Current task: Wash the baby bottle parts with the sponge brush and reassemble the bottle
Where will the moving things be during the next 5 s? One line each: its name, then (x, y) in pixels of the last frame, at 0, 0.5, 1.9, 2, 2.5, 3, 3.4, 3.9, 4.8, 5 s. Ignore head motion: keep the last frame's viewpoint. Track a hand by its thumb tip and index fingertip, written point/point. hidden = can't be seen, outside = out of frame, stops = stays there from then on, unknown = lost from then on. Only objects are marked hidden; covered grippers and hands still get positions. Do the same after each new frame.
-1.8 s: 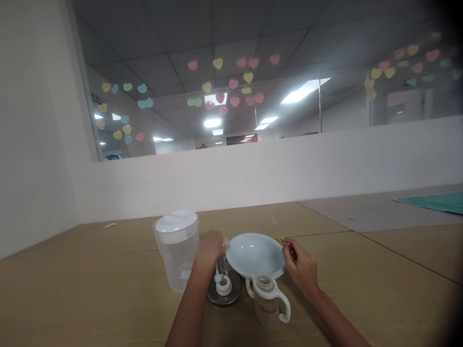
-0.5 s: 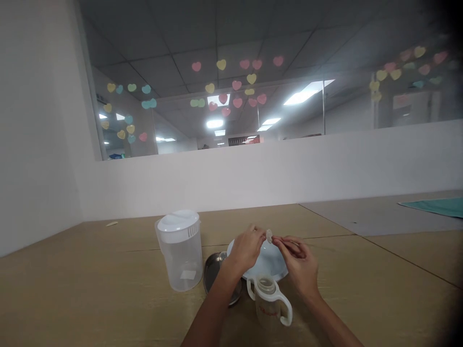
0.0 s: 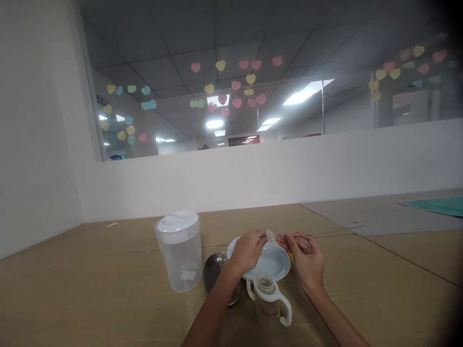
clear weighted straw with disc top: (268, 236) (260, 231) (262, 238) (263, 238) (258, 234) (262, 235) (270, 237) (268, 237) (271, 238) (270, 233)
thin wire straw brush: (318, 234) (278, 242) (280, 242) (280, 241) (270, 234) (271, 238) (278, 238) (276, 238) (289, 239) (309, 257)
left hand: (267, 237)/(270, 243) (259, 232)/(261, 238) (260, 238)/(261, 243) (261, 238)/(262, 243) (255, 234)/(257, 237) (260, 235)/(261, 239) (268, 239)/(269, 243) (267, 237)/(269, 243) (269, 238)/(272, 240) (265, 234)/(268, 236)
right hand: (287, 235)/(293, 236) (283, 236)/(299, 221) (306, 228)/(303, 249) (297, 230)/(295, 246) (285, 233)/(278, 234) (283, 235)/(277, 237) (285, 234)/(278, 233) (283, 236)/(275, 240) (307, 233)/(301, 237) (334, 238)/(329, 246)

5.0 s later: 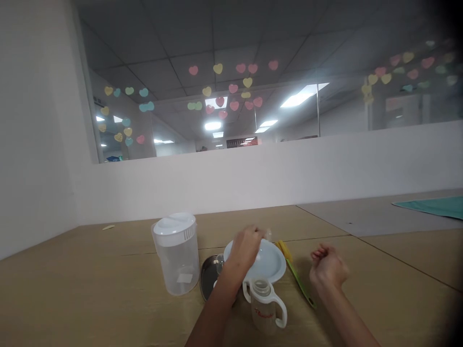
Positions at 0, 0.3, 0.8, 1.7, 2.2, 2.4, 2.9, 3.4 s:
clear weighted straw with disc top: (265, 234) (261, 234) (253, 264) (247, 237) (264, 243) (259, 246) (262, 249) (259, 253)
thin wire straw brush: (302, 258) (275, 259) (267, 261) (263, 257) (256, 262) stops
left hand: (261, 236)/(263, 238) (256, 233)/(261, 238) (248, 263)/(253, 264) (248, 222)/(254, 224) (265, 232)/(273, 238) (260, 231)/(268, 234) (262, 233)/(272, 239) (262, 242)/(268, 248)
right hand: (328, 239)/(323, 247) (306, 242)/(300, 250) (289, 246)/(282, 251) (281, 246)/(281, 249) (293, 239)/(290, 235) (295, 271)/(279, 255) (264, 301)/(260, 278) (262, 281)/(263, 275)

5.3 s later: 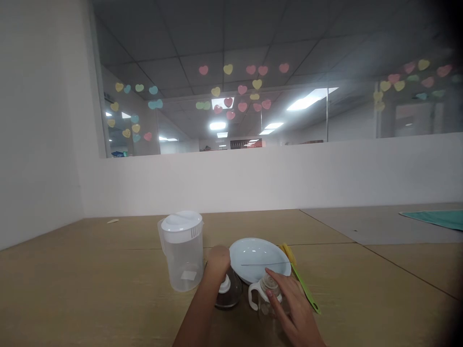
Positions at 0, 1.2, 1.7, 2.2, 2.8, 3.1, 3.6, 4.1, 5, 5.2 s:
white screw collar with nipple: hidden (304, 264) (300, 268) (284, 281) (273, 281) stops
right hand: (270, 292)/(266, 271) (287, 254)/(286, 245) (290, 260)/(292, 257) (276, 275)/(277, 266) (266, 280)/(268, 261) (267, 281)/(267, 266) (266, 282)/(268, 265) (274, 283)/(270, 269) (273, 283)/(267, 269) (265, 283)/(264, 272)

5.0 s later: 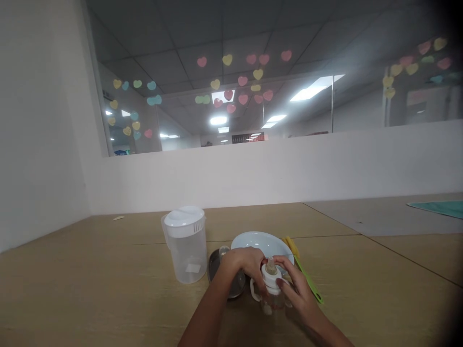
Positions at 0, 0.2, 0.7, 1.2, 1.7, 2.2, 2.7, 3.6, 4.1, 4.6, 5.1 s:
clear dome bottle cap: (224, 253) (224, 253) (224, 253) (224, 253) (224, 253) (224, 253) (224, 253) (224, 253) (231, 264) (243, 265) (276, 270)
left hand: (265, 299)/(263, 281) (263, 297)/(263, 280) (264, 300)/(261, 281) (262, 301)/(260, 281) (263, 299)/(261, 280) (263, 301)/(259, 281) (263, 299)/(261, 281) (253, 262)/(255, 246) (236, 257)/(235, 243) unknown
right hand: (276, 275)/(270, 262) (268, 275)/(267, 265) (273, 275)/(268, 261) (276, 276)/(278, 276) (266, 278)/(266, 265) (277, 273)/(275, 266) (266, 276)/(270, 267) (272, 282)/(268, 267) (270, 281)/(266, 268) (270, 280)/(268, 264) (268, 282)/(273, 257)

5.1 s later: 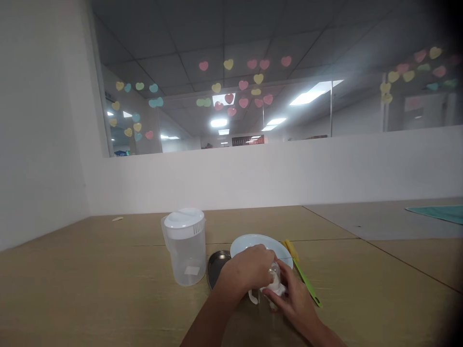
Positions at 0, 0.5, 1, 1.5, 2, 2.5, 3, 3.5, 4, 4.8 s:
clear dome bottle cap: (274, 271) (270, 268) (272, 272) (271, 270) (273, 270) (274, 270) (278, 273) (295, 252) (282, 261) hidden
left hand: (269, 276)/(277, 267) (269, 280)/(274, 263) (273, 298)/(280, 253) (272, 300)/(280, 260) (270, 295)/(280, 265) (270, 301)/(279, 247) (268, 298)/(280, 252) (272, 302)/(279, 276) (272, 301)/(278, 275) (277, 304)/(271, 281)
right hand: (267, 285)/(271, 259) (265, 281)/(270, 266) (268, 282)/(276, 257) (275, 282)/(277, 259) (273, 278)/(272, 258) (274, 275)/(273, 258) (279, 284)/(283, 263) (289, 257)/(297, 244) (279, 259)/(273, 259) (282, 272)/(270, 264)

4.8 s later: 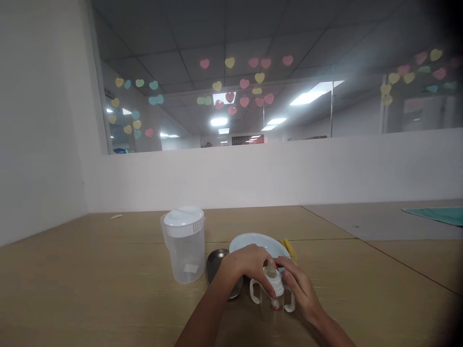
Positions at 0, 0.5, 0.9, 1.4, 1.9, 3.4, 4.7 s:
clear weighted straw with disc top: (275, 299) hidden hidden hidden hidden (271, 274) (267, 230)
white screw collar with nipple: (271, 275) (268, 275) (267, 274) (268, 275) (269, 280) (274, 254) (252, 229)
left hand: (275, 301)/(270, 279) (269, 300)/(266, 279) (270, 288)/(276, 263) (269, 288)/(273, 271) (282, 272)/(263, 262) (275, 250)/(270, 243) (254, 229)/(253, 224)
right hand: (281, 270)/(269, 262) (265, 291)/(265, 260) (263, 291)/(266, 282) (264, 290)/(267, 281) (264, 289)/(267, 282) (268, 278)/(265, 271) (271, 232)/(267, 236)

